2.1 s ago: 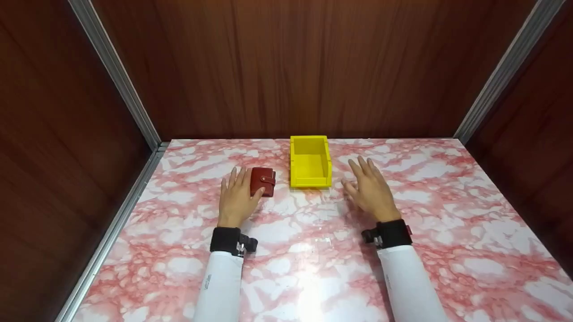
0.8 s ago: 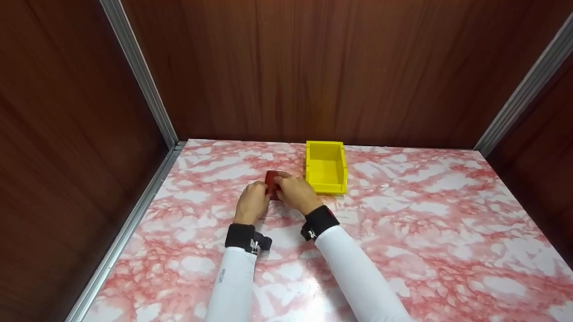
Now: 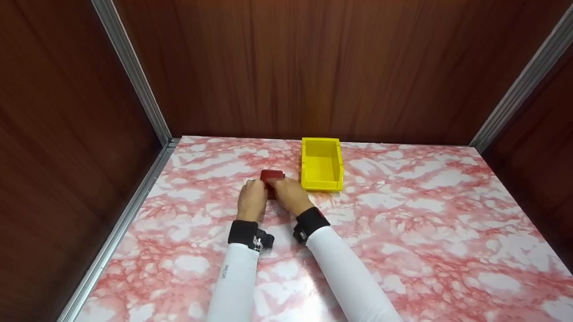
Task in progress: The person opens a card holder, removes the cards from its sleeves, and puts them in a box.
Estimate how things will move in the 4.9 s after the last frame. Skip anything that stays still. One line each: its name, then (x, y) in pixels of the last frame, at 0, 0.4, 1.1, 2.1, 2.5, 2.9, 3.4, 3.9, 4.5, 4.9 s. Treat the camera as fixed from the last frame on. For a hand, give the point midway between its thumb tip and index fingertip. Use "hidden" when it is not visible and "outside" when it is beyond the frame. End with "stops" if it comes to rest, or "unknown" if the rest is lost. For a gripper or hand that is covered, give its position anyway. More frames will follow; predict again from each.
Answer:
red leather card holder: (272, 183) (271, 186) (276, 197) (299, 216) (315, 221) (322, 223) stops
left hand: (270, 187) (270, 188) (272, 194) (297, 213) (313, 218) stops
right hand: (276, 184) (279, 186) (285, 200) (306, 218) (324, 224) (331, 225) (330, 225) (330, 225) (333, 213) (329, 218)

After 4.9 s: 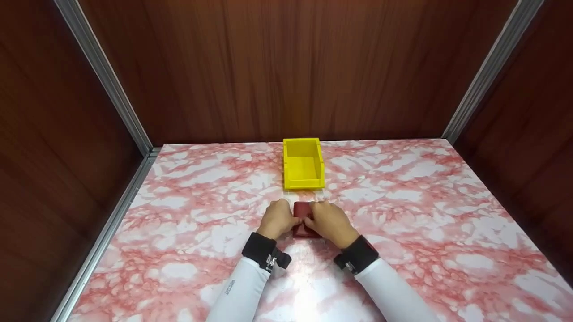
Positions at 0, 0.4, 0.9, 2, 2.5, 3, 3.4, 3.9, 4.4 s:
right hand: (313, 214) (311, 215) (311, 213) (311, 213) (312, 212) (322, 209) (342, 214) (342, 217) (337, 217)

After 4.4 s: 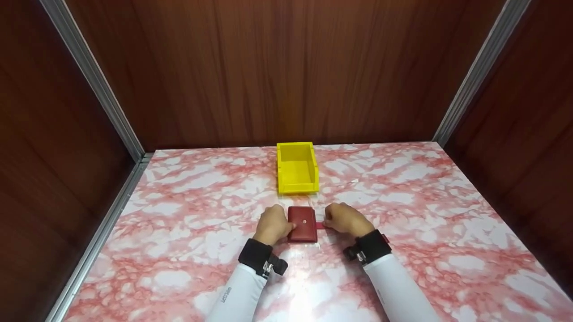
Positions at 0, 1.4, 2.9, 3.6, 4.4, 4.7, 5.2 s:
red leather card holder: (303, 224) (307, 222) (302, 224) (289, 225) stops
left hand: (295, 221) (313, 220) (306, 216) (268, 219) (266, 223) (265, 223) (271, 222)

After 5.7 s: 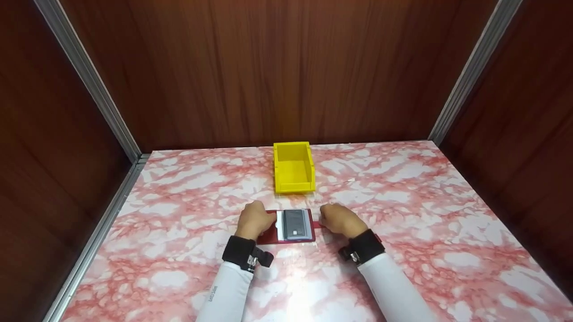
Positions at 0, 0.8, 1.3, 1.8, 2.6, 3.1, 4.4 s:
left hand: (275, 214) (287, 207) (288, 213) (290, 217) (290, 218) (289, 218) (284, 217)
right hand: (327, 219) (310, 215) (306, 223) stops

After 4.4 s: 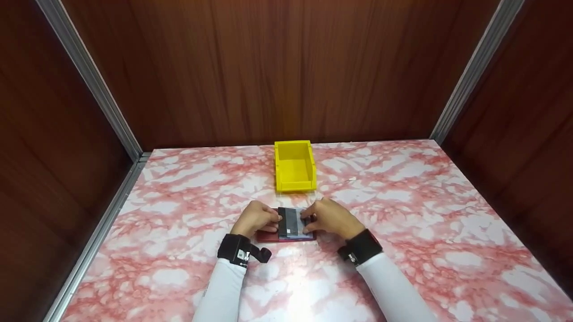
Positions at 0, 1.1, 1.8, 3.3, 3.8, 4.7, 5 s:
black chip card: (287, 222) (287, 222) (287, 223) (278, 218) (275, 214) (274, 202) (277, 188)
left hand: (285, 216) (287, 216) (286, 215) (278, 211) (276, 208) (276, 192) (279, 179)

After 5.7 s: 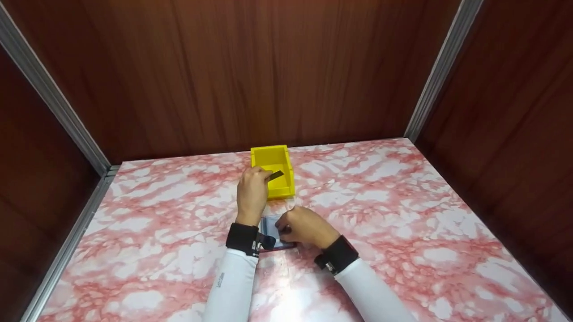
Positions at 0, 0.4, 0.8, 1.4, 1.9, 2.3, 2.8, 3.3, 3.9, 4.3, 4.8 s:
left hand: (276, 172) (278, 177) (275, 179) (276, 180) (274, 182) (273, 180) (263, 193) (256, 227) (256, 229) (256, 228) (245, 215)
right hand: (284, 231) (285, 232) (286, 231) (291, 224) (293, 225) (292, 224) (290, 224) (286, 229) (281, 230) (282, 222) (270, 223)

